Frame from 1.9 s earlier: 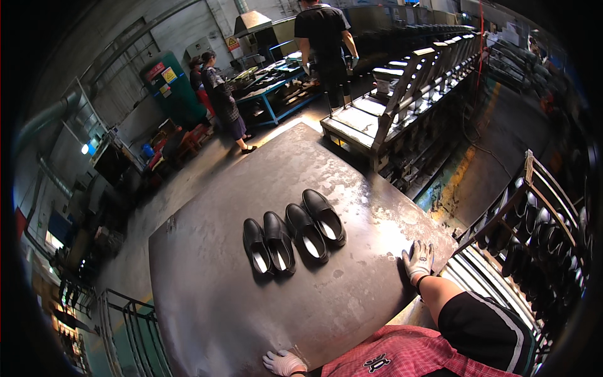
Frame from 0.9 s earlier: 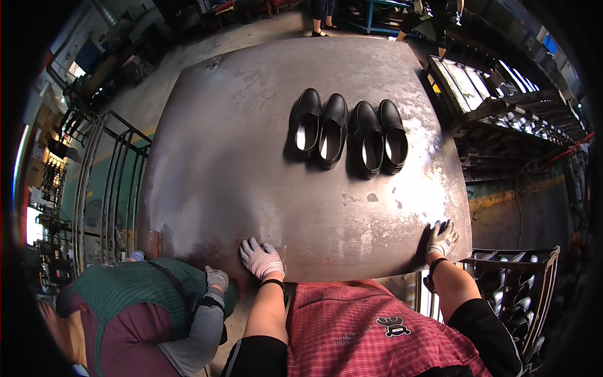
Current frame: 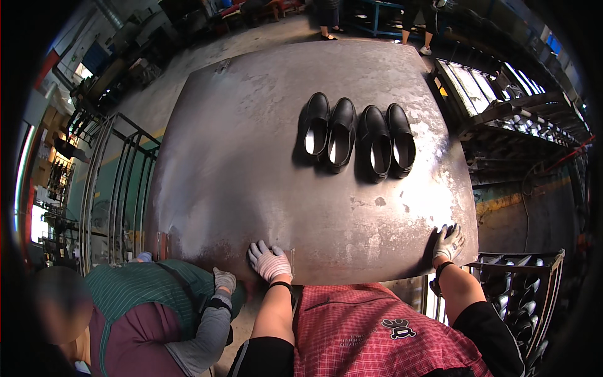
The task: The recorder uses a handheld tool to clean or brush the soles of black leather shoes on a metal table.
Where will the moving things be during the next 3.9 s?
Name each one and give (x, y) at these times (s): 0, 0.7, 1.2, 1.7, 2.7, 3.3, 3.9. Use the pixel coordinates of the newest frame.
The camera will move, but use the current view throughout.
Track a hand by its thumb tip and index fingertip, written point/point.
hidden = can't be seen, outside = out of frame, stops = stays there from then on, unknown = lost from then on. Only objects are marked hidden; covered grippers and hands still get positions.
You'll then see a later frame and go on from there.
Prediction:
left hand: (272, 247)/(259, 242) (273, 247)/(260, 242) (273, 264)/(259, 252) (253, 293)/(249, 288) (248, 294)/(246, 292) (250, 306)/(248, 305) (257, 310)/(256, 311)

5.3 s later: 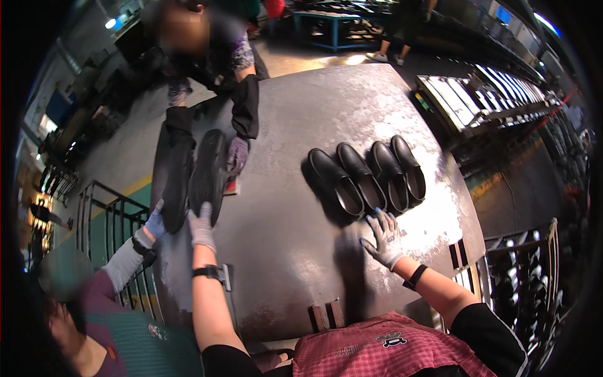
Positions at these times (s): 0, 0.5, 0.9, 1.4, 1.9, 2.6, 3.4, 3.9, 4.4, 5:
black loafer upper with white insole: (389, 176) (389, 176) (389, 176) (389, 176) (389, 176) (389, 176) (389, 176) (389, 176) (387, 223) (379, 238)
black loafer upper with white insole: (409, 169) (409, 169) (409, 169) (409, 169) (409, 169) (409, 169) (409, 169) (409, 169) (424, 226) (428, 254)
black loafer with rubber sole: (207, 176) (228, 211) (310, 297) (330, 329) (338, 339) outside (263, 262) (311, 223) (311, 223) hidden
metal shoe last on stand: hidden hidden hidden hidden hidden (332, 329) (317, 278) (447, 199) (469, 228) (450, 232)
left hand: (205, 201)/(192, 208) (233, 232)/(240, 225) (320, 334)/(316, 317) (294, 287)/(300, 271) (312, 292)/(323, 291) (325, 375)/(333, 362) (250, 265)/(246, 255) (410, 216)/(411, 186) (403, 268)/(394, 263) (383, 271)/(367, 262)
right hand: (362, 241)/(370, 217) (370, 283)/(381, 261) (315, 305)/(325, 280) (327, 285)/(329, 262) (316, 284)/(307, 273) outside (353, 272)/(338, 254) (460, 230)/(470, 198) (468, 269)/(487, 243) (455, 273)/(453, 270)

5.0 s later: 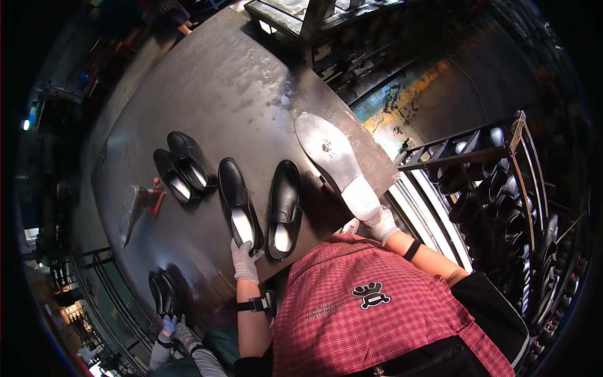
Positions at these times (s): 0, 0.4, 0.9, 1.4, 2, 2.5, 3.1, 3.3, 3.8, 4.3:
black loafer upper with white insole: (173, 176) (173, 176) (173, 176) (173, 176) (173, 186) (198, 213) stops
black loafer upper with white insole: (191, 162) (191, 162) (191, 162) (191, 162) (191, 172) (234, 209) stops
black loafer upper with white insole: (239, 205) (264, 135) (295, 118) (310, 161) (312, 140) (225, 40) stops
black loafer upper with white insole: (285, 209) (285, 209) (285, 209) (285, 209) (285, 209) (285, 209) (285, 209) (285, 209) (283, 210) (278, 197)
metal shoe last on stand: (335, 166) (283, 162) (283, 162) hidden hidden hidden hidden hidden hidden hidden
metal shoe last on stand: (136, 211) (136, 211) (136, 211) (136, 211) (136, 211) (132, 228) (206, 137) (261, 124) (322, 155) (331, 176)
left hand: (248, 240)/(240, 232) (235, 165)/(226, 165) (308, 91)/(312, 101) (379, 194)/(368, 185) (219, 206)/(211, 212) (120, 235)/(124, 232) (189, 142)/(208, 130) (254, 121)/(275, 117) (270, 236)/(255, 226) (269, 239)/(268, 230)
right hand: (357, 217)/(359, 212) (304, 177)/(307, 165) (318, 148)/(329, 154) (363, 208)/(369, 198) (342, 205)/(342, 175) (238, 93)/(248, 56) (254, 151)/(238, 121) (298, 162)/(285, 119) (342, 211)/(347, 165) (354, 227)/(354, 215)

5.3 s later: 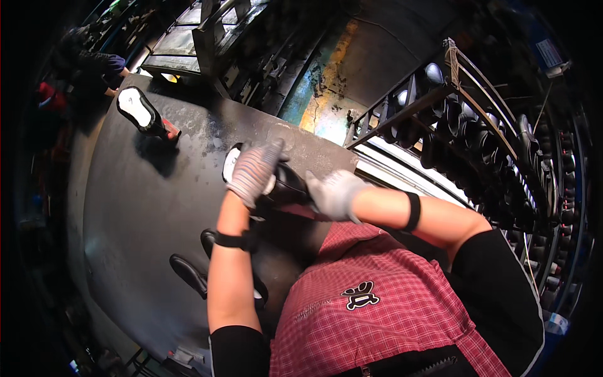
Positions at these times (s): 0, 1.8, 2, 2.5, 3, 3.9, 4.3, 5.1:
black loafer upper with white insole: (209, 243) (209, 243) (209, 243) (209, 243) (234, 266) (205, 180) (264, 172) (287, 188)
black loafer upper with white insole: (269, 177) (123, 140) (124, 136) stops
metal shoe last on stand: hidden (147, 286) (152, 261) (241, 176) (294, 180) (226, 188) hidden hidden
left hand: (274, 146)/(280, 162) (140, 310)/(137, 296) (139, 284)/(138, 266) (237, 234)/(230, 226) (257, 298)/(264, 295) (206, 198)/(180, 197) (306, 166)/(304, 170) (278, 186)/(256, 180)
right hand: (306, 204)/(310, 181) (156, 180)/(138, 152) (171, 227)/(142, 206) (292, 201)/(264, 172) (334, 219)/(325, 195) (249, 186)/(248, 181) (336, 208)/(337, 196) (339, 232)/(338, 190)

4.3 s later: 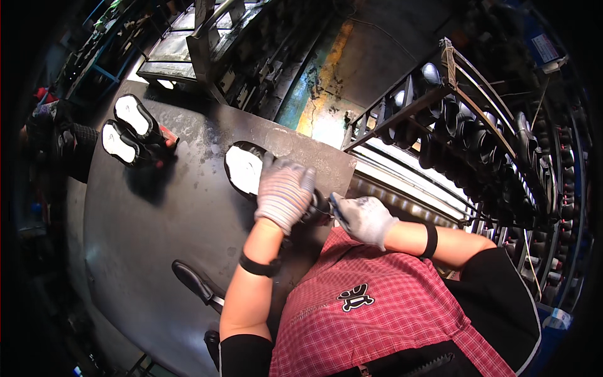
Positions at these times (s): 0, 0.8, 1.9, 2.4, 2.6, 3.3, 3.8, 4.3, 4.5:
black loafer upper with white insole: (199, 286) (199, 286) (199, 286) (234, 272) (237, 269) (230, 206) (195, 179) (270, 177) (284, 183)
black loafer upper with white insole: (264, 177) (287, 192) (104, 202) stops
metal shoe last on stand: hidden hidden (179, 262) (252, 170) (289, 180) (294, 183) (293, 200) hidden hidden
left hand: (306, 170)/(304, 174) (278, 191)/(256, 184) (176, 269)/(185, 245) (230, 306)/(216, 301) (253, 305)/(248, 299) (231, 243)/(224, 238) (208, 187)/(182, 183) (315, 167)/(311, 166) (351, 189)/(338, 185)
right hand: (337, 211)/(338, 199) (340, 235)/(339, 192) (210, 261)/(172, 252) (295, 208)/(273, 166) (327, 226)/(320, 176) (337, 224)/(334, 205) (247, 187)/(240, 182) (345, 212)/(341, 187) (345, 215)/(343, 202)

